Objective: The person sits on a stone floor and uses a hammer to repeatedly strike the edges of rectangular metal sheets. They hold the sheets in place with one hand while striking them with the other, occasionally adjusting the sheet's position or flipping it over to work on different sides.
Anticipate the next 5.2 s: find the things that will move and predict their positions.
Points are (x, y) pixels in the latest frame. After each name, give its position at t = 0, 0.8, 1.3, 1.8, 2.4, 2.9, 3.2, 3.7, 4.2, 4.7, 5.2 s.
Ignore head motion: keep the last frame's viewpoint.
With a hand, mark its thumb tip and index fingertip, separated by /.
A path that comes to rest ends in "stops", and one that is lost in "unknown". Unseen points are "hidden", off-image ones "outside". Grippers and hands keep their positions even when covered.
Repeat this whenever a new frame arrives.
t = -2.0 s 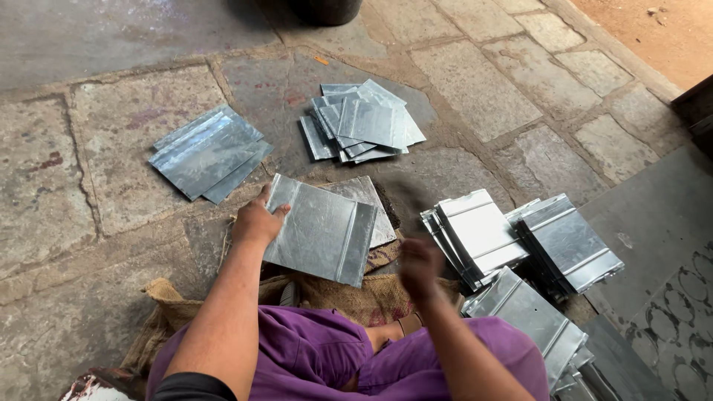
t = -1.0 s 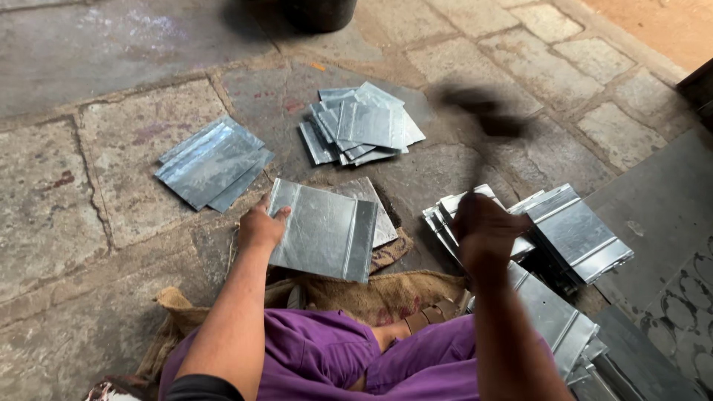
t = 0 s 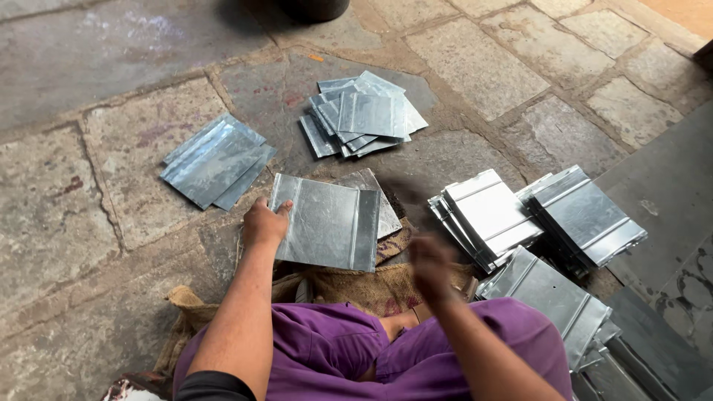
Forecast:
ball-peen hammer: (416, 212) (391, 202) (406, 216) (623, 237) (602, 189) (441, 153) (514, 231) (599, 182) (452, 149) (390, 205) (383, 222)
rectangular ridged metal sheet: (324, 223) (321, 220) (319, 215) (317, 216) (319, 211) (313, 205) (314, 203) (319, 209) (314, 204) stops
left hand: (291, 204)/(262, 201) (286, 196)/(260, 192) (282, 199)/(262, 204) (276, 198)/(259, 206) (277, 193)/(264, 205) (267, 195)/(259, 207) stops
right hand: (417, 229)/(407, 231) (407, 231)/(406, 250) (403, 231)/(398, 235) (557, 228)/(524, 223) (546, 223)/(526, 207) (451, 210)/(435, 210) (461, 219)/(442, 226) (549, 219)/(520, 215) (467, 203)/(446, 211) (401, 239)/(396, 252) (399, 241)/(400, 246)

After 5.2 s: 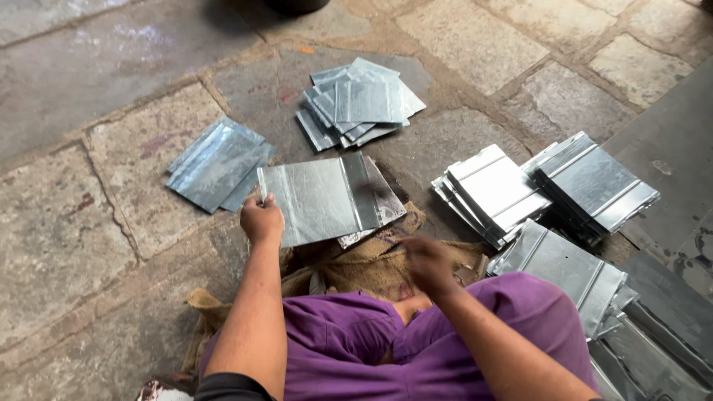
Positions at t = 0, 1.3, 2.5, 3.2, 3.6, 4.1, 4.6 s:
ball-peen hammer: (382, 214) (379, 233) (374, 236) (372, 211) (370, 220) (370, 221) (391, 203)
right hand: (400, 231)/(402, 236) (394, 254)/(391, 259) (393, 252)/(392, 259) (391, 235)/(390, 247) (388, 234)/(387, 241) (390, 239)/(390, 248) (403, 231)/(400, 242)

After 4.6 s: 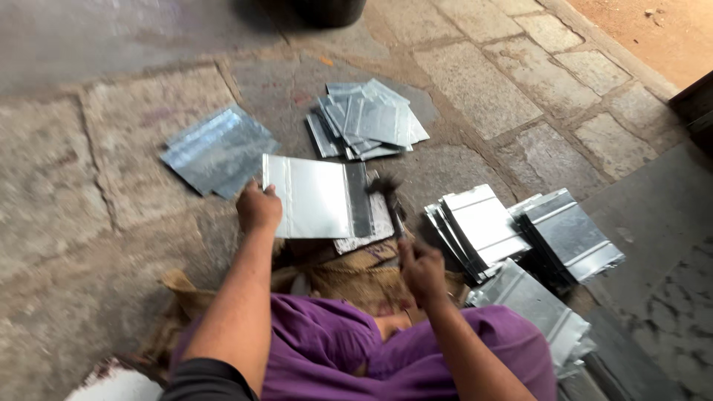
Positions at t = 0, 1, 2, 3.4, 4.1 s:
ball-peen hammer: (393, 212) (371, 228) (441, 170) (395, 171) (380, 190)
rectangular ridged metal sheet: (317, 198) (321, 206) (321, 213) (327, 211) (330, 213)
left hand: (270, 184)/(261, 184) (274, 190)/(267, 193) (274, 195)/(267, 199) (279, 194)/(274, 203) (278, 196)/(277, 202)
right hand: (400, 240)/(394, 250) (386, 250)/(390, 259) (430, 209)/(415, 213) (406, 209)/(399, 216) (391, 211)/(390, 220)

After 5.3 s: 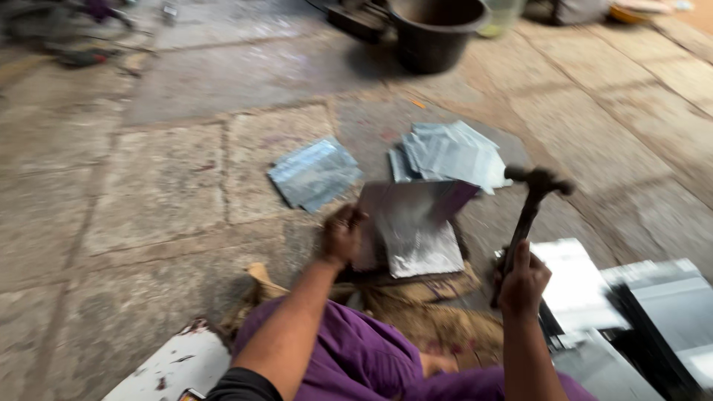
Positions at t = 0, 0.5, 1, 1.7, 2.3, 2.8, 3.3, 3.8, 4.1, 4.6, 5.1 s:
ball-peen hammer: (527, 216) (611, 249) (705, 312) (535, 222) (538, 214) (451, 258) (479, 261) (623, 310) (484, 228) (452, 248) (471, 248)
rectangular ridged metal sheet: (410, 217) (409, 239) (376, 217) (384, 220) (388, 218) (390, 224) (392, 222) (392, 224) (391, 223) (389, 220) (393, 225)
left hand: (362, 216)/(363, 214) (364, 229)/(350, 232) (356, 218)/(321, 222) (367, 221)/(333, 225) (372, 221)/(335, 220) (373, 219)/(338, 219) (373, 221)/(340, 223) (373, 222)/(341, 221) (372, 221)/(340, 217) (372, 221)/(337, 211) (371, 228)/(340, 216)
right hand: (527, 243)/(505, 256) (589, 268)/(577, 252) (699, 339)/(669, 304) (528, 267)/(529, 251) (532, 266)/(522, 259) (457, 287)/(461, 288) (450, 281)/(454, 277) (517, 279)/(512, 267) (487, 264)/(483, 261) (452, 274)/(455, 275) (470, 276)/(462, 265)

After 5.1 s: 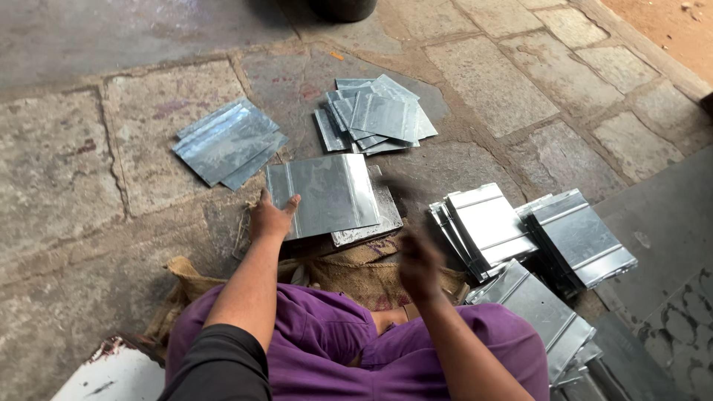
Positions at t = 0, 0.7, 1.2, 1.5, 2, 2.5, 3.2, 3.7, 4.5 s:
ball-peen hammer: (405, 209) (384, 218) (454, 208) (441, 167) (401, 189) (387, 213) (392, 206) (400, 211) (440, 169)
rectangular ridged metal sheet: (322, 196) (325, 196) (327, 204) (326, 205) (330, 207) (329, 203) (330, 207) (329, 213) (329, 213)
left hand: (300, 203)/(261, 195) (303, 203)/(265, 192) (303, 207)/(268, 198) (303, 205)/(265, 191) (305, 205)/(266, 190) (303, 211)/(265, 196) (310, 216)/(268, 189) stops
right hand: (408, 238)/(399, 227) (399, 239)/(397, 234) (434, 233)/(430, 242) (433, 215)/(443, 206) (411, 224)/(413, 225) (397, 230)/(397, 225) (397, 235)/(402, 226) (402, 244)/(405, 230) (435, 211)/(431, 212)

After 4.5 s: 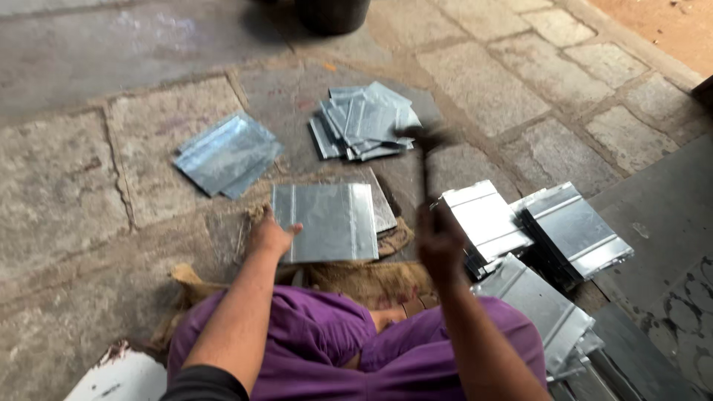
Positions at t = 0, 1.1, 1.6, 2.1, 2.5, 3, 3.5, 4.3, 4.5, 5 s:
ball-peen hammer: (426, 173) (399, 181) (391, 177) (399, 172) (383, 189) (384, 198) (384, 187) (401, 163) (393, 199) (460, 138)
right hand: (423, 214)/(420, 215) (407, 222)/(411, 207) (400, 220)/(403, 208) (401, 215)/(405, 205) (391, 218)/(396, 208) (396, 217)/(394, 218) (400, 211)/(399, 200) (406, 212)/(407, 207) (400, 226)/(400, 217) (444, 188)/(447, 171)

